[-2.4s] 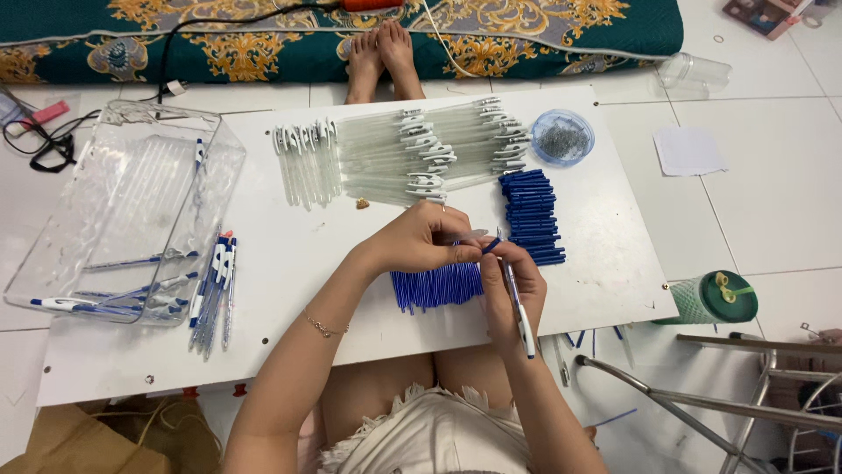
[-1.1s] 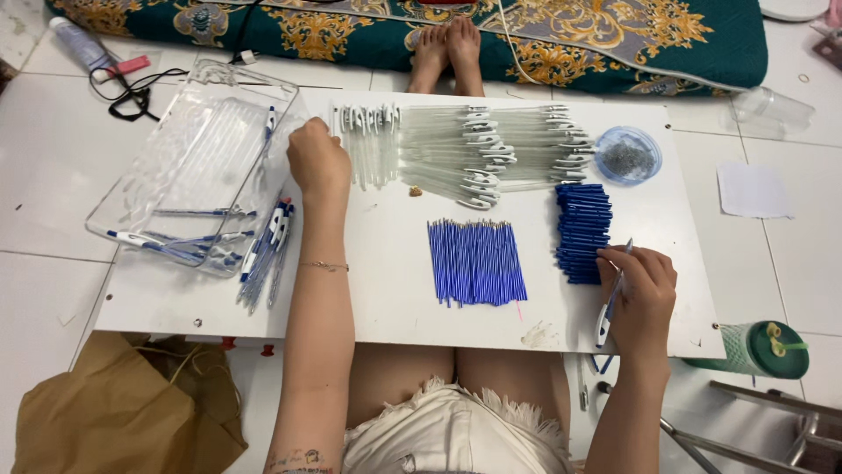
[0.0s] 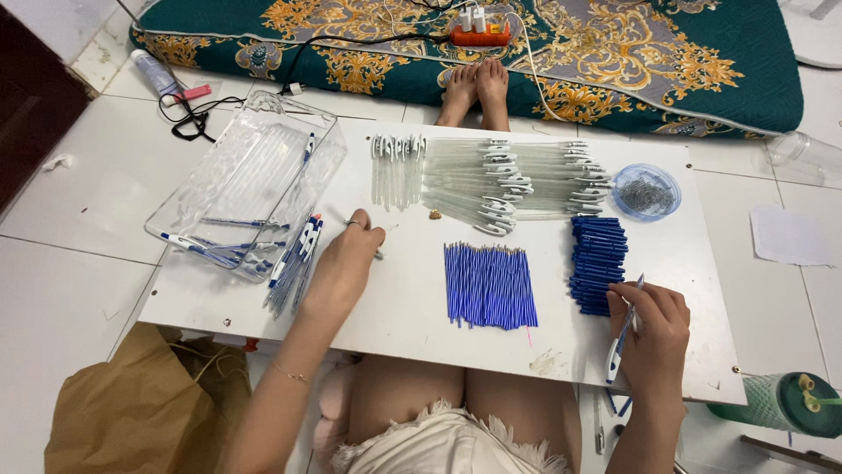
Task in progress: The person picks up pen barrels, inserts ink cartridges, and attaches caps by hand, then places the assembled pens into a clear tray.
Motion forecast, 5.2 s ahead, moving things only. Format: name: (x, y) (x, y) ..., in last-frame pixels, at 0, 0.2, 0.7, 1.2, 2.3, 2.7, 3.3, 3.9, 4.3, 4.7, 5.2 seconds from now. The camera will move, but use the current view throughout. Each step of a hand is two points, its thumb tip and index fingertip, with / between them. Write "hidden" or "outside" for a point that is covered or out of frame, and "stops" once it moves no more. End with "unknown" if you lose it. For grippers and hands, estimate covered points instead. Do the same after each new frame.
blue and white pen: (625, 332) (625, 331) (625, 335) (625, 333) (612, 271) (583, 234) (587, 238) (625, 202) (730, 187) (663, 184) (644, 206)
clear pen barrel with white clip: (366, 241) (369, 213) (376, 156) (365, 167) stops
clear pen with white clip: hidden hidden hidden (301, 260) (335, 243) (511, 166) (524, 195) (539, 207) (523, 200) (496, 202) (514, 143)
dark blue pen cap: hidden hidden hidden hidden (360, 220) (520, 125) (537, 160) (564, 180) (629, 167) (600, 188) (613, 232)
thin blue ink cartridge: hidden hidden hidden hidden hidden hidden hidden hidden (560, 183) (494, 203) (507, 152)
left hand: (361, 250)/(362, 250) (381, 201)/(384, 200) (356, 151)/(362, 141) (335, 260)/(309, 241) (323, 254)/(326, 241) (506, 162)/(518, 166) (519, 188)/(528, 202) (530, 206)/(535, 215) (526, 201)/(541, 195) (499, 167)/(518, 148) (489, 169)/(492, 162)
right hand: (612, 296)/(614, 287) (613, 296)/(615, 288) (611, 300)/(612, 290) (615, 292)/(616, 287) (558, 223)/(568, 225) (531, 200)/(543, 202) (530, 206)/(541, 203) (562, 181)/(547, 181) (665, 154)/(648, 159) (604, 204)/(612, 184) (623, 240)/(622, 227)

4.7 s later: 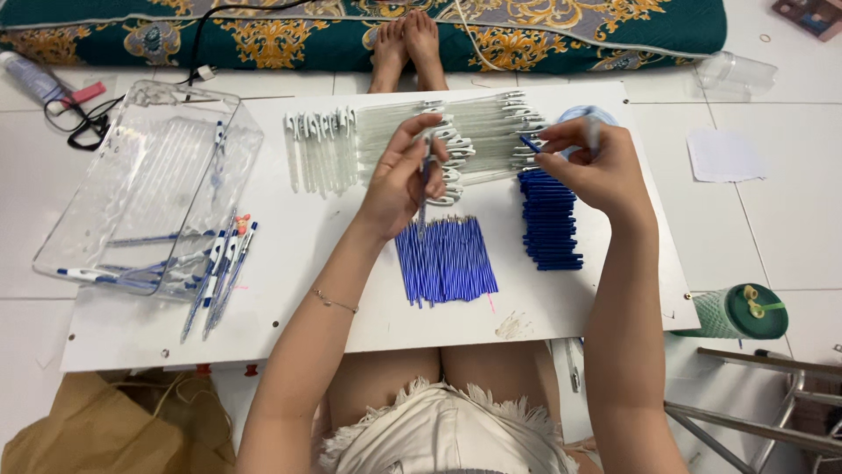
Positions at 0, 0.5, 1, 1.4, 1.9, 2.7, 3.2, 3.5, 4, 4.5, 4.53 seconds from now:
blue and white pen: (592, 132) (578, 157) (584, 141) (578, 149) (573, 145) (595, 121) (524, 172) (499, 190) (330, 185) (337, 183) (341, 186)
clear pen with white clip: (426, 178) (438, 108) (480, 141) (591, 112) (549, 100) (600, 99) (521, 131) (515, 176) (320, 144) (317, 160) (317, 160)
clear pen with white clip: (232, 276) (232, 276) (232, 276) (232, 276) (232, 276) (232, 276) (232, 276) (232, 276) (232, 276) (240, 261) (242, 262)
dark blue pen cap: (531, 145) (552, 188) hidden hidden hidden hidden hidden hidden hidden hidden hidden
thin blue ink cartridge: (426, 178) (433, 119) (472, 147) (490, 172) (490, 163) (303, 158) (398, 279) (398, 276) hidden hidden hidden
left hand: (423, 139)/(439, 114) (416, 141)/(418, 133) (451, 158)/(456, 143) (473, 182)/(488, 165) (471, 175)/(485, 159) (296, 168)/(289, 167) (397, 288)/(397, 306) (409, 292)/(403, 308) (408, 299)/(394, 315) (233, 284)/(228, 271) (232, 284)/(229, 269)
right hand: (538, 161)/(543, 139) (563, 195)/(560, 182) (537, 161)/(537, 137) (543, 129)/(521, 134) (510, 133)/(514, 141) (593, 123)/(586, 139) (527, 149)/(527, 136) (485, 164)/(495, 157) (343, 149)/(317, 160) (342, 146)/(308, 139) (351, 148)/(316, 141)

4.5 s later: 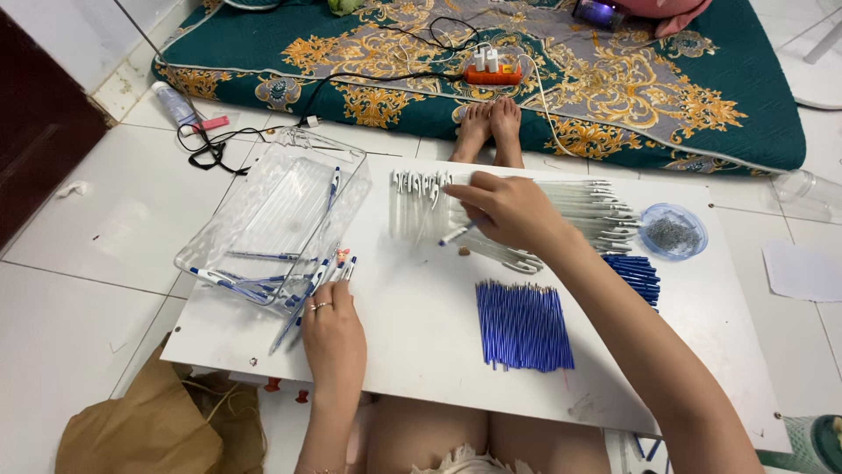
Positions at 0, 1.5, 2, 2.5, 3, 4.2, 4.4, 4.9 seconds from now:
blue and white pen: (458, 232) (643, 273) (631, 277) (608, 284) (588, 311) (707, 265) (683, 267) (680, 268)
clear pen with white clip: (339, 282) (488, 185) (525, 226) (531, 237) (530, 235) (514, 264) (520, 262) (542, 191)
dark blue pen cap: (353, 261) (505, 162) (533, 183) (546, 203) (547, 198) (655, 298) (648, 306) (647, 305)
left hand: (343, 299)/(345, 285) (499, 200)/(508, 185) (544, 229)/(542, 201) (551, 243)/(549, 219) (548, 241)/(547, 219) (531, 229)/(539, 216) (520, 213)/(517, 211) (515, 214)/(523, 204)
right hand: (473, 201)/(446, 191) (624, 236)/(572, 227) (577, 240)/(589, 244) (559, 250)/(571, 252) (569, 248)/(571, 270) (661, 305)/(670, 294) (655, 311)/(659, 299) (657, 312)/(662, 297)

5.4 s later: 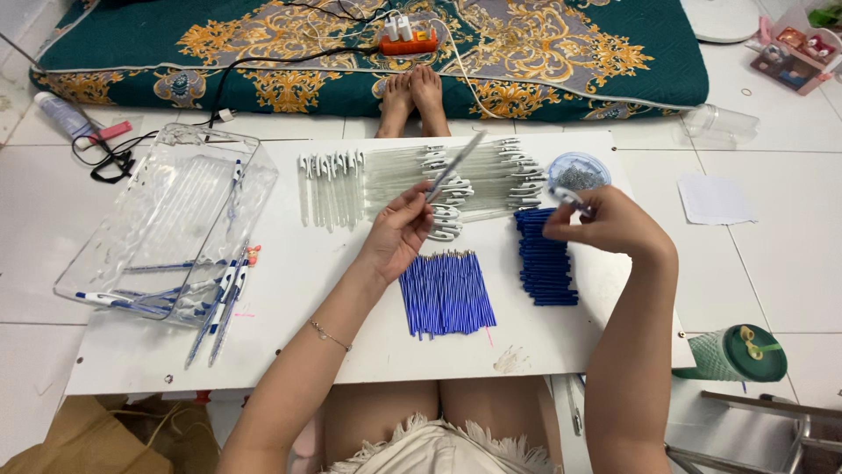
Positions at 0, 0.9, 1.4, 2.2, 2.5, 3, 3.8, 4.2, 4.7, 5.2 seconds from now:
blue and white pen: (572, 200) (632, 161) (610, 161) (636, 148) (609, 140) (375, 170) (360, 192) (510, 196) (481, 209) (505, 173)
clear pen with white clip: (454, 166) (590, 163) (583, 211) (592, 187) (577, 176) (359, 164) (336, 191) hidden hidden hidden
clear pen with white clip: (229, 312) (229, 312) (229, 312) (229, 312) (229, 312) (221, 289) (267, 255) (400, 150) (413, 189) (434, 197)
dark blue pen cap: hidden hidden hidden hidden hidden hidden hidden (402, 108) (418, 142) (449, 168)
thin blue ink cartridge: hidden (480, 211) (471, 222) (408, 270) (400, 275) hidden hidden hidden hidden hidden
left hand: (423, 195)/(429, 182) (466, 224)/(477, 214) (460, 238)/(470, 231) (420, 296)/(420, 279) (434, 297)/(414, 286) (248, 313)/(222, 299) (276, 271)/(262, 240) (406, 159)/(407, 141) (414, 187)/(416, 177) (427, 195)/(439, 187)
right hand: (551, 236)/(555, 227) (593, 142)/(572, 160) (567, 163)/(570, 176) (612, 151)/(604, 149) (590, 144)/(574, 156) (363, 174)/(353, 164) (372, 175)/(328, 147) (471, 160)/(454, 173) (423, 191)/(429, 191) (461, 163)/(446, 164)

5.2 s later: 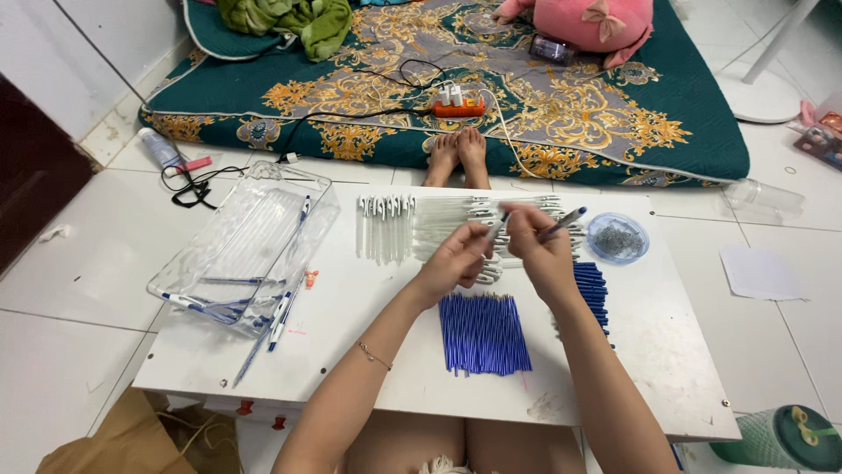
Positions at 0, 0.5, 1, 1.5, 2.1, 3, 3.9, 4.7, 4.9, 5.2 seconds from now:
blue and white pen: (559, 224) (612, 216) (585, 248) (629, 242) (652, 303) (547, 205) (608, 211) (684, 211) (682, 199) (633, 195)
clear pen with white clip: (492, 240) (455, 262) (447, 177) (458, 179) (470, 192) (529, 205) (590, 222) (650, 242) (646, 236) (607, 215)
dark blue pen cap: (505, 216) (539, 236) (566, 278) (586, 267) (601, 325) hidden hidden hidden hidden hidden
thin blue ink cartridge: hidden hidden hidden hidden hidden (501, 238) (506, 248) (515, 251) (478, 271) (447, 311)
left hand: (483, 239)/(494, 232) (466, 231)/(475, 219) (431, 205)/(433, 204) (442, 208)/(446, 209) (457, 212)/(470, 212) (490, 236)/(509, 246) (499, 243)/(515, 253) (512, 259)/(523, 255) (483, 279)/(483, 282) (449, 317)/(446, 306)
right hand: (519, 213)/(504, 213) (555, 212)/(550, 220) (560, 280)/(564, 272) (592, 272)/(600, 265) (608, 334)/(616, 321) (520, 197)/(517, 203) (548, 226)/(545, 226) (648, 215)/(644, 225) (653, 216)/(638, 229) (605, 209)/(594, 216)

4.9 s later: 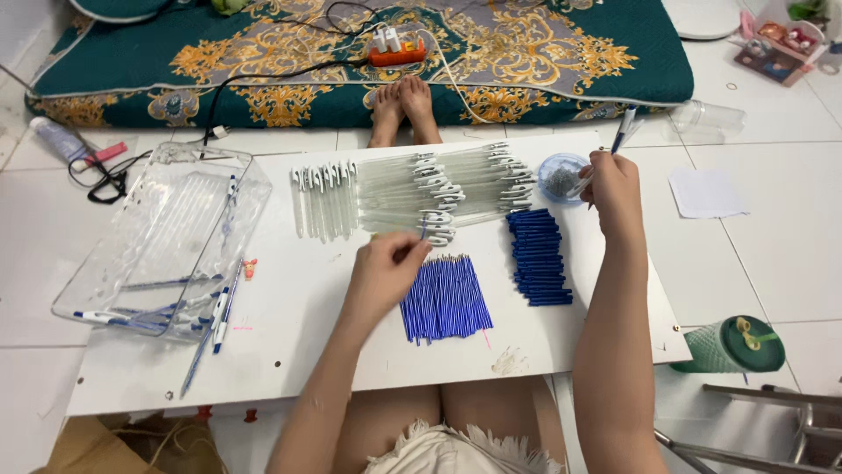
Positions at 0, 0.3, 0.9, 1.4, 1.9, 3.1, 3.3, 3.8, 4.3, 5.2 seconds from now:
blue and white pen: (621, 132) (572, 134) (359, 208) (323, 223) (332, 259) (487, 198) (478, 200) (509, 232) (539, 164) (595, 264)
clear pen with white clip: (589, 175) (549, 158) (377, 187) (333, 180) (347, 188) hidden hidden hidden hidden hidden
clear pen with white clip: (200, 349) (200, 349) (200, 349) (218, 321) (219, 320) (409, 193) (411, 195) (422, 195) (437, 211) (412, 185)
dark blue pen cap: hidden hidden hidden hidden hidden (407, 149) (407, 152) (430, 158) (470, 195) (543, 266)
thin blue ink cartridge: (422, 237) (398, 282) hidden hidden hidden hidden hidden hidden hidden hidden
left hand: (428, 245)/(430, 247) (400, 288)/(397, 277) (304, 304)/(278, 288) (249, 333)/(233, 318) (248, 324)/(233, 314) (406, 173)/(422, 169) (407, 175)/(421, 176) (413, 179)/(425, 193) (442, 207)/(456, 199) (388, 174)/(390, 169)
right hand: (594, 154)/(582, 169) (545, 153)/(536, 161) (370, 201)/(365, 192) (339, 192)/(318, 206) (339, 264)/(336, 244) (446, 187)/(441, 179) (438, 192)/(433, 185) (454, 201)/(439, 206) (483, 164)/(485, 178) (551, 267)/(557, 259)

